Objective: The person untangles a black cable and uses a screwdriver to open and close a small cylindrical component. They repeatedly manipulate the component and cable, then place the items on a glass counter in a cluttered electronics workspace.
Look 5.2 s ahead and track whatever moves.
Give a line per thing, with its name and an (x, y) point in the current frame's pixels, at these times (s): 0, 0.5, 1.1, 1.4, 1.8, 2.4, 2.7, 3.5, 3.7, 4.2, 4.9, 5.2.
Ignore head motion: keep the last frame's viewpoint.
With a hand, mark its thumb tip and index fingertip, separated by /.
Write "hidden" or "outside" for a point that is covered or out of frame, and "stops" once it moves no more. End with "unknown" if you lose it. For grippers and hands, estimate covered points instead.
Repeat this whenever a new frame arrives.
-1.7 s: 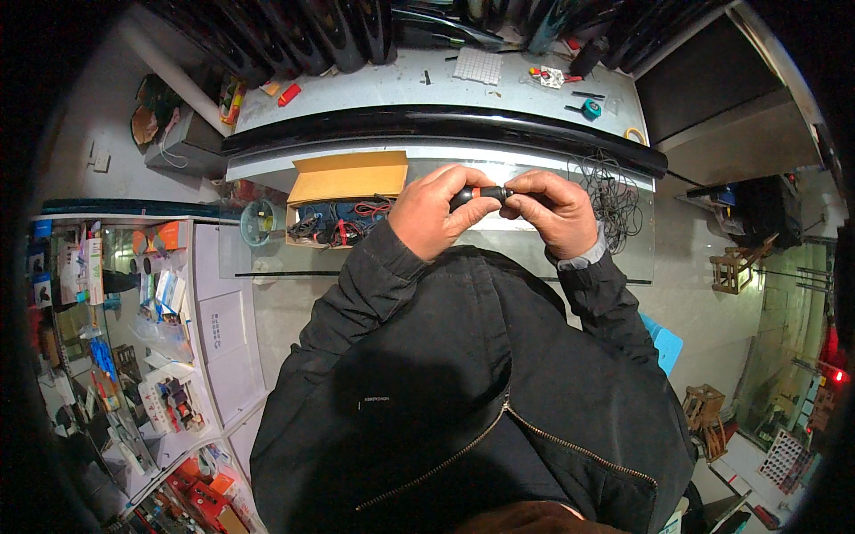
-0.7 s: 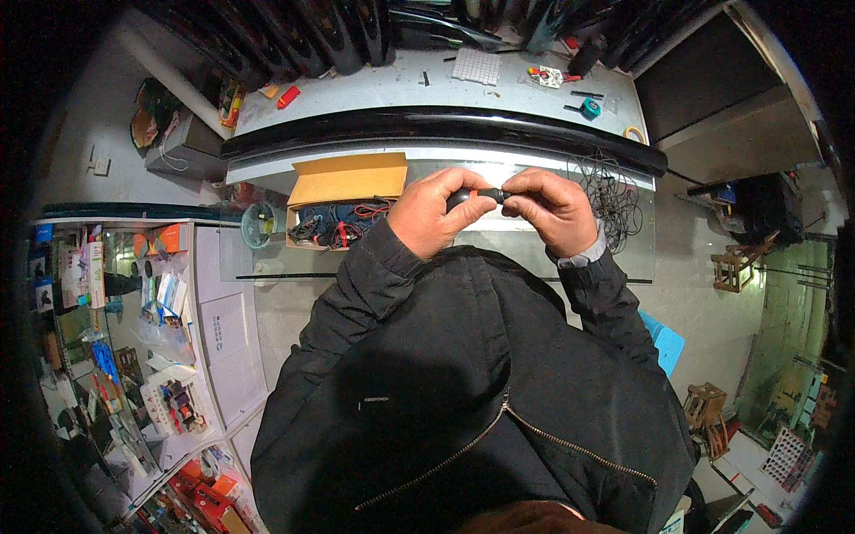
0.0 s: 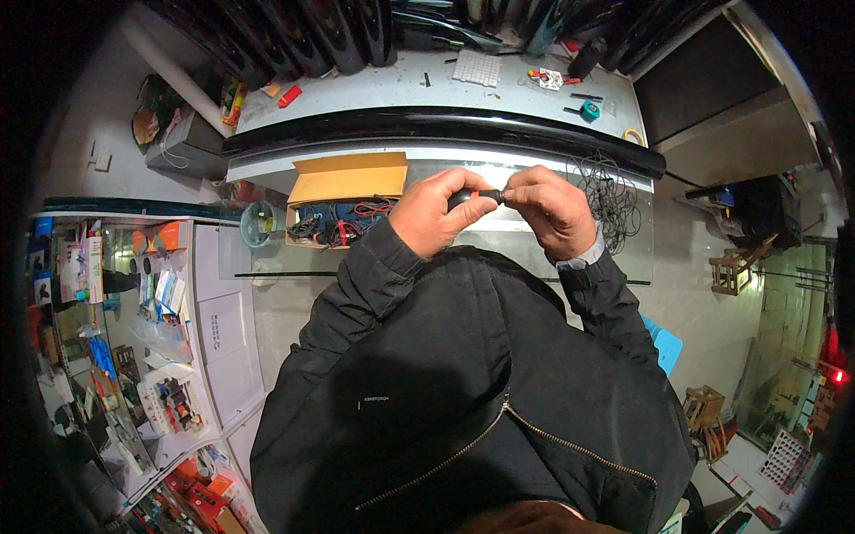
black and orange corded rotary tool: (470, 196) (469, 194) (464, 201) (466, 202) (460, 192) (464, 199) (460, 196) (454, 197) stops
left hand: (492, 205)/(486, 191) (491, 201)/(484, 188) (481, 215)/(483, 195) (485, 217)/(482, 195) (477, 205)/(472, 185) (489, 223)/(493, 191) (486, 217)/(486, 191) (480, 214)/(474, 197) (475, 214)/(472, 196) (479, 217)/(474, 195) (473, 217)/(479, 192) (480, 214)/(478, 191)
right hand: (512, 205)/(509, 197) (512, 208)/(516, 195) (504, 218)/(510, 204) (511, 207)/(509, 193) (514, 198)/(499, 189) (513, 206)/(505, 195) (502, 207)/(497, 197) (496, 208)/(488, 197) (495, 209)/(486, 196) (496, 212)/(488, 198) (499, 203)/(490, 194) (499, 201)/(491, 193)

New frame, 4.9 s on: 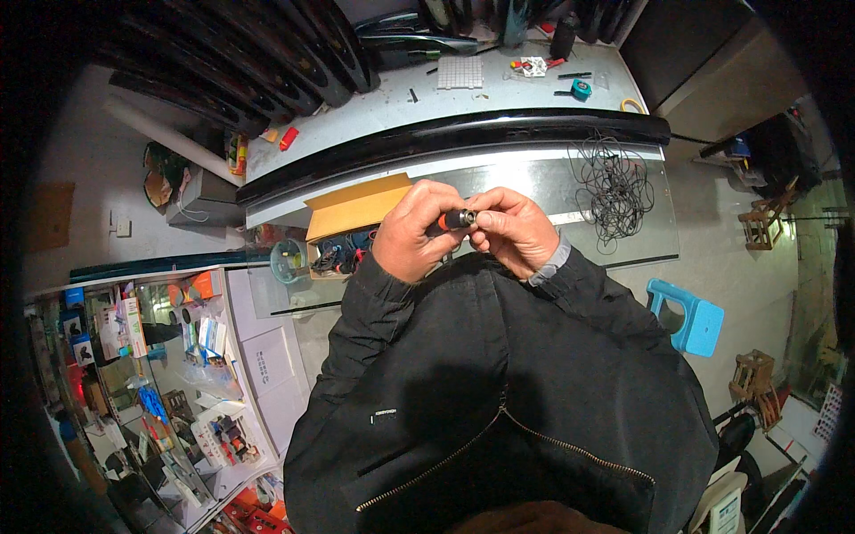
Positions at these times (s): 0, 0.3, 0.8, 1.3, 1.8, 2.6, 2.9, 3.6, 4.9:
black and orange corded rotary tool: (442, 222) (440, 220) (439, 219) (454, 217) (468, 221) (459, 223) (462, 226) (458, 216) (457, 209)
left hand: (463, 232)/(462, 208) (469, 228)/(461, 207) (466, 227)/(462, 205) (461, 228)/(456, 209) (463, 222)/(457, 218) (444, 222)/(442, 218) (447, 226)/(444, 220) (439, 222)/(439, 216) (438, 211)/(436, 207)
right hand: (484, 215)/(475, 206) (484, 212)/(476, 205) (482, 212)/(481, 207) (495, 186)/(480, 205) (480, 203)/(474, 216) (479, 214)/(469, 216) (477, 224)/(465, 218) (480, 222)/(472, 227) (493, 209)/(502, 213)

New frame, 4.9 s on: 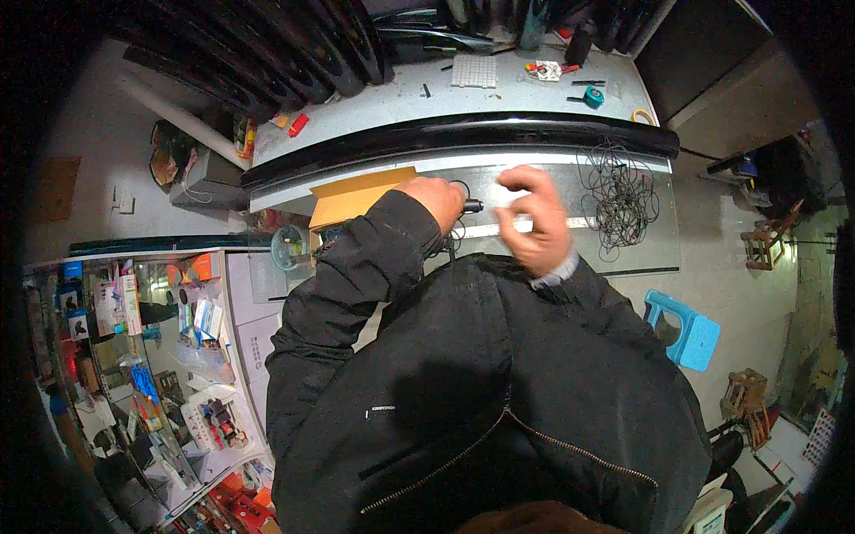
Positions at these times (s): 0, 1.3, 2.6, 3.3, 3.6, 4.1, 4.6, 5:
black and orange corded rotary tool: (464, 206) (440, 212) (446, 226) (451, 223) (460, 215) (463, 199) (456, 191) (455, 188)
left hand: (445, 206)/(443, 201) (446, 233)/(451, 207) (454, 246)/(460, 222) (437, 236)/(441, 219) (441, 216)/(442, 209) (449, 202)/(443, 194) (437, 193)/(434, 188) (436, 187)/(435, 182)
right hand: (500, 207)/(509, 211) (490, 226)/(482, 207) (482, 238)/(491, 229) (489, 226)/(483, 224) (489, 217)/(478, 210) (532, 162)/(515, 161) (491, 205)/(493, 197) (520, 211)/(521, 197)

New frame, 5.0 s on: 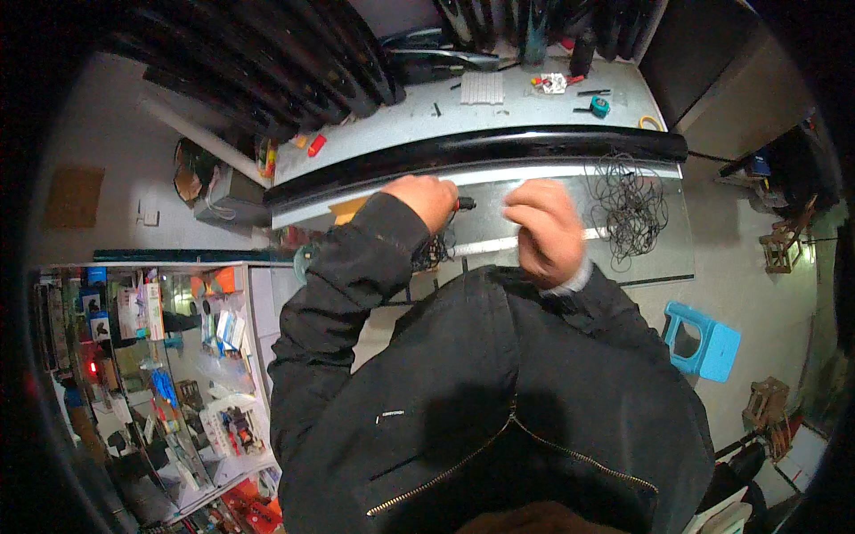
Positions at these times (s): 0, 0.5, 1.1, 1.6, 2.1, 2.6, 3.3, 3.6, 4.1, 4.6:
black and orange corded rotary tool: (458, 203) (454, 200) (440, 222) (438, 216) (442, 219) (461, 210) stops
left hand: (439, 202)/(439, 197) (433, 204)/(436, 198) (444, 244)/(454, 223) (441, 239)/(447, 214) (440, 242)/(447, 216) (447, 232)/(454, 206) (450, 230)/(447, 211) (451, 230)/(449, 216) (448, 227)/(444, 209) (447, 222)/(444, 207)
right hand: (512, 220)/(509, 206) (516, 206)/(502, 193) (482, 232)/(481, 215) (482, 225)/(478, 209) (477, 232)/(479, 209) (488, 220)/(493, 198) (484, 228)/(482, 207) (507, 224)/(488, 207) (517, 215)/(502, 200) (514, 215)/(495, 201)

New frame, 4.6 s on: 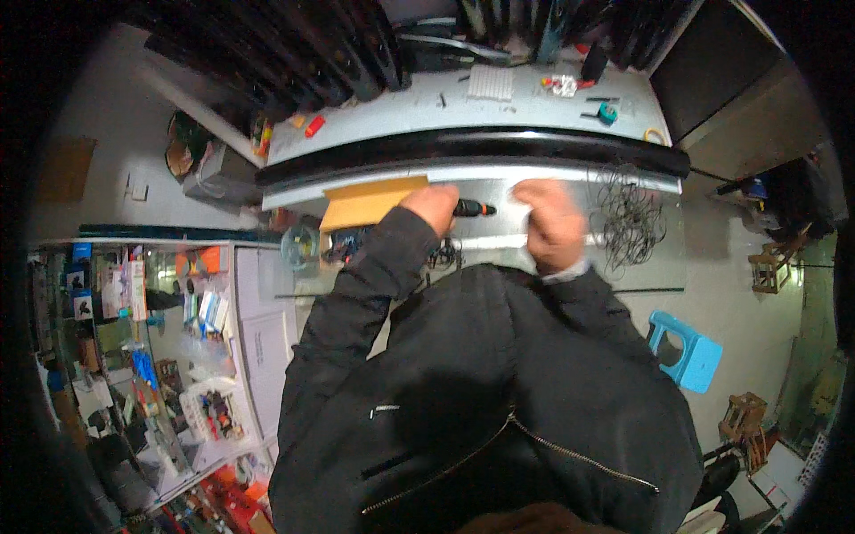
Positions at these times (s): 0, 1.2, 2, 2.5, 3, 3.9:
black and orange corded rotary tool: (468, 208) (457, 234) (444, 200) (445, 205) (450, 219) (465, 233)
left hand: (449, 217)/(446, 201) (468, 251)/(472, 221) (474, 223)/(477, 215) (472, 227)/(474, 212) (464, 235)/(467, 216) (471, 242)/(470, 220)
right hand: (522, 218)/(506, 202) (470, 254)/(470, 223) (487, 233)/(491, 216) (483, 232)/(488, 217) (478, 238)/(480, 228) (494, 234)/(486, 231)

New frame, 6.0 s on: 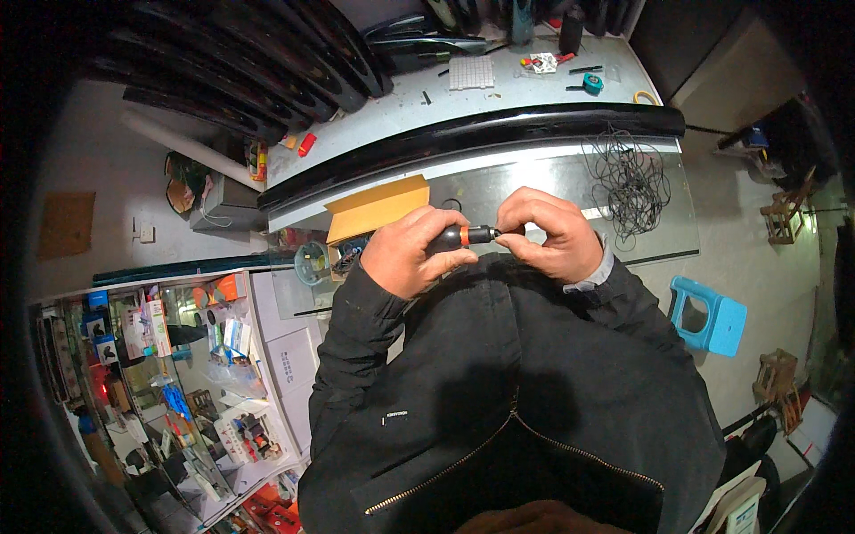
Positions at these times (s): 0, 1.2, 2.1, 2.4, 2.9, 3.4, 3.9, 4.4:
small metal chuck piece: (497, 232) (503, 252) (503, 240) (499, 236) (498, 231) (491, 232) (491, 225) (489, 217)
left hand: (470, 262)/(462, 226) (474, 275)/(472, 243) (475, 268)/(472, 237) (472, 267)/(467, 235) (472, 262)/(465, 232) (466, 261)/(459, 228) (465, 254)/(456, 224) (464, 246)/(453, 218)
right hand: (503, 242)/(508, 229) (511, 260)/(513, 250) (510, 253)/(511, 239) (503, 248)/(508, 236) (504, 231)/(502, 219) (494, 238)/(490, 226) (499, 233)/(495, 224) (498, 222)/(491, 213)

